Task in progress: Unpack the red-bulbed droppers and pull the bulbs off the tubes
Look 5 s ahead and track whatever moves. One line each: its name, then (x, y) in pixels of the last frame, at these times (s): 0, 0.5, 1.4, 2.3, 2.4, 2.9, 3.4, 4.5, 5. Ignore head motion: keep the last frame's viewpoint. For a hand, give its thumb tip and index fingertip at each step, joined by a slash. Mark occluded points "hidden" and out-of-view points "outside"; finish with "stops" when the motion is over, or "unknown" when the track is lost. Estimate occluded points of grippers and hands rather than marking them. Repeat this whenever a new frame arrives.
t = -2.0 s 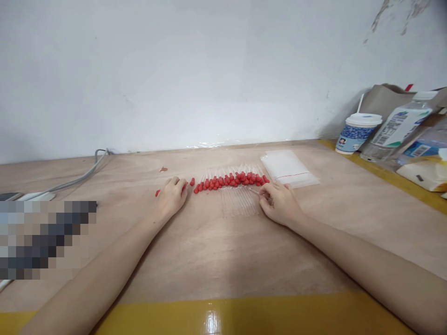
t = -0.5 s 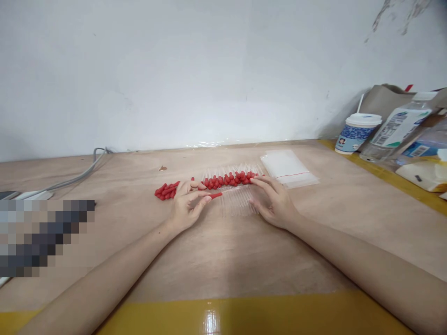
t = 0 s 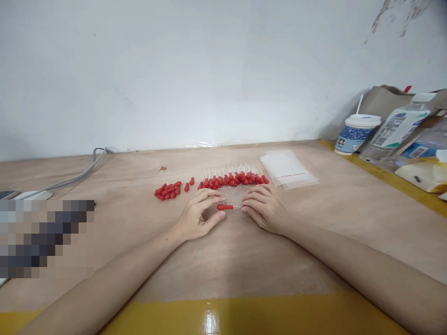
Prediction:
red rubber bulb: (225, 207) (229, 213) (228, 215) (179, 181) (181, 186) (184, 189) stops
clear dropper tube: (241, 207) (236, 213) (237, 215) (257, 191) (257, 192) hidden hidden hidden hidden
red rubber bulb: (200, 187) (200, 187) (200, 187) (200, 187) (200, 187) (200, 187) (197, 183) (228, 212) (228, 215)
clear dropper tube: hidden hidden hidden hidden hidden (204, 177) (202, 177) (235, 212) (234, 216)
left hand: (223, 214)/(228, 202) (230, 216)/(234, 212) (228, 218)/(235, 217) (179, 184)/(177, 182) (185, 186)/(182, 187) (194, 192)/(187, 187) (196, 183)/(193, 186) (230, 218)/(233, 211) (229, 220)/(235, 217)
right hand: (244, 208)/(241, 209) (238, 215)/(233, 211) (243, 218)/(238, 216) (265, 195)/(264, 195) (265, 195)/(264, 196) (256, 201)/(256, 200) (257, 197)/(253, 194) (239, 216)/(235, 210) (238, 218)/(233, 217)

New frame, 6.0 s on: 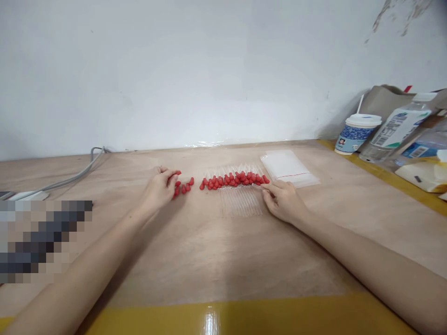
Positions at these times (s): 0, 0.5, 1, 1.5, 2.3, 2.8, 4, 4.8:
red rubber bulb: (177, 173) (179, 185) hidden hidden hidden hidden hidden hidden
red rubber bulb: (202, 186) (202, 186) (201, 184) (204, 185) (223, 210) (224, 215) (222, 219) (165, 179)
clear dropper tube: hidden (204, 175) (205, 175) (206, 175) (238, 211) (231, 213) (232, 219) (250, 192)
left hand: (179, 176)/(182, 175) (185, 187)/(181, 187) (200, 186)/(197, 180) (204, 184)/(205, 183) (209, 214)/(218, 211) (226, 217)/(230, 209) (222, 222)/(229, 220) (166, 182)/(165, 174)
right hand: (266, 191)/(260, 187) (265, 195)/(262, 195) (257, 198)/(254, 194) unknown

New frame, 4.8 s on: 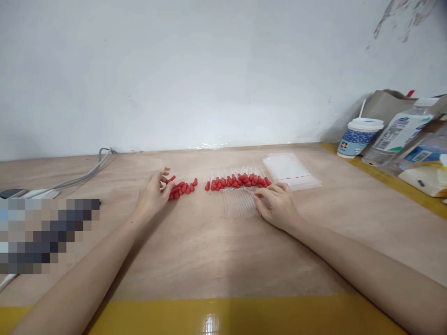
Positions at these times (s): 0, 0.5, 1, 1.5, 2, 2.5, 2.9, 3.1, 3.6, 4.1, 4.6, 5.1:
red rubber bulb: (171, 179) (168, 188) hidden hidden hidden hidden hidden hidden hidden hidden hidden hidden
clear dropper tube: (253, 194) (256, 203) hidden hidden hidden hidden hidden hidden hidden hidden hidden hidden
red rubber bulb: (207, 186) (207, 186) (207, 186) (207, 185) (204, 187) (222, 214) (228, 214) (229, 215) (229, 221) (227, 221) (195, 189) (170, 180)
clear dropper tube: hidden hidden (211, 175) (210, 175) (209, 177) (239, 212) (236, 214) (235, 216) (235, 221) (236, 221) (247, 190) (249, 190)
left hand: (171, 182)/(170, 174) (179, 187)/(174, 185) (195, 191)/(191, 189) (209, 187)/(204, 187) (203, 193)/(200, 193) (214, 215)/(218, 212) (228, 218)/(234, 211) (228, 219)/(234, 213) (227, 224)/(234, 221) (225, 225)/(233, 222) (193, 194)/(198, 191) (172, 183)/(169, 180)
right hand: (259, 196)/(255, 196) (249, 203)/(250, 201) (244, 213)/(248, 203) (247, 210)/(249, 203) (250, 206)/(248, 192) (244, 213)/(239, 209) (240, 216)/(236, 213) (238, 218)/(234, 212) (242, 222)/(238, 220) (245, 224)/(239, 221) (257, 197)/(250, 192) (254, 193)/(249, 192)

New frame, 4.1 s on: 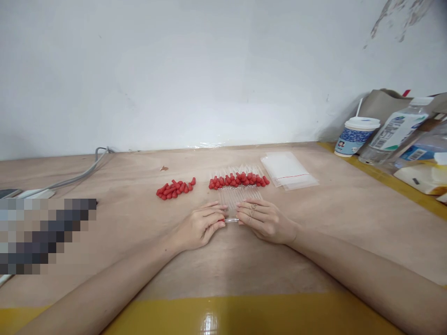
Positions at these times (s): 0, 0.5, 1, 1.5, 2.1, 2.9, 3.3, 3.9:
red rubber bulb: (224, 221) (193, 188) (168, 180) (166, 187) hidden hidden hidden hidden
clear dropper tube: (233, 220) (245, 189) (247, 189) (249, 198) hidden hidden hidden hidden
red rubber bulb: hidden hidden (211, 185) (211, 185) (213, 181) (211, 204) (222, 212) (229, 215)
clear dropper tube: hidden hidden hidden hidden hidden (229, 204) (238, 213) (234, 216)
left hand: (222, 224)/(230, 221) (190, 194)/(195, 190) (170, 183)/(166, 179) (177, 187)/(172, 184) (217, 182)/(216, 179) (205, 208)/(206, 201) (219, 219)/(223, 207) (228, 220)/(235, 214)
right hand: (243, 223)/(236, 220) (254, 196)/(248, 191) (252, 192)/(247, 191) (245, 196)/(245, 197) (238, 214)/(241, 200) (248, 209)/(246, 184) (241, 214)/(235, 209) (237, 218)/(233, 217)

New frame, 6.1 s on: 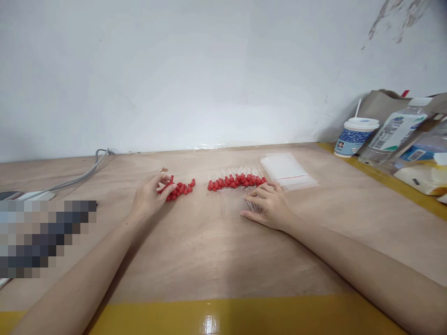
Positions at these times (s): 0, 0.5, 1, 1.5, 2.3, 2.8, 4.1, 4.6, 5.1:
red rubber bulb: (210, 187) (210, 187) (211, 184) (204, 186) (226, 214) (228, 217) (188, 184) (160, 176) (163, 184)
clear dropper tube: hidden hidden hidden (215, 174) (235, 213) (234, 216) (254, 187) (254, 201) hidden
left hand: (175, 185)/(171, 181) (192, 188)/(186, 186) (212, 184)/(203, 186) (204, 188)/(202, 189) (226, 221)/(232, 209) (229, 220)/(235, 213) (186, 188)/(190, 183) (161, 180)/(154, 176) (168, 185)/(160, 181)
right hand: (243, 212)/(245, 201) (243, 214)/(245, 201) (244, 212)/(245, 201) (249, 204)/(247, 191) (240, 217)/(235, 212) (238, 219)/(233, 216) (262, 192)/(255, 185) (249, 203)/(251, 198) (247, 211)/(251, 202)

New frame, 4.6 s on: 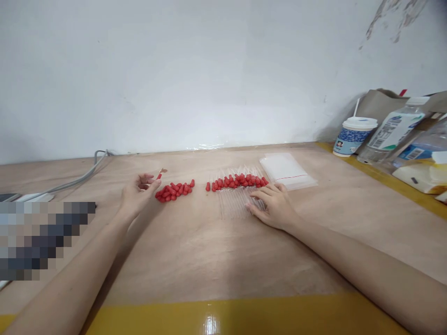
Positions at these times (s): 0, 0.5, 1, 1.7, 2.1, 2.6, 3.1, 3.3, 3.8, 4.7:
red rubber bulb: (208, 187) (208, 187) (208, 187) (202, 188) (219, 214) (225, 217) (226, 218) (228, 221) (227, 222) (201, 202)
clear dropper tube: hidden hidden (210, 175) (212, 178) (237, 213) (234, 217) (232, 219) (232, 221) (233, 222) (255, 202)
left hand: (161, 181)/(153, 177) (167, 186)/(160, 182) (163, 178)/(159, 177) (199, 194)/(197, 192) (213, 218)/(212, 218) (227, 221)/(231, 215) (227, 222)/(232, 216) (227, 224)/(231, 220) (226, 224)/(232, 222) (201, 206)/(207, 204)
right hand: (248, 203)/(251, 198) (246, 211)/(250, 202) (247, 209)/(250, 201) (254, 201)/(252, 187) (242, 221)/(237, 208) (239, 218)/(234, 213) (235, 222)/(230, 216) (236, 222)/(232, 221) (238, 225)/(233, 224) (255, 205)/(248, 201)

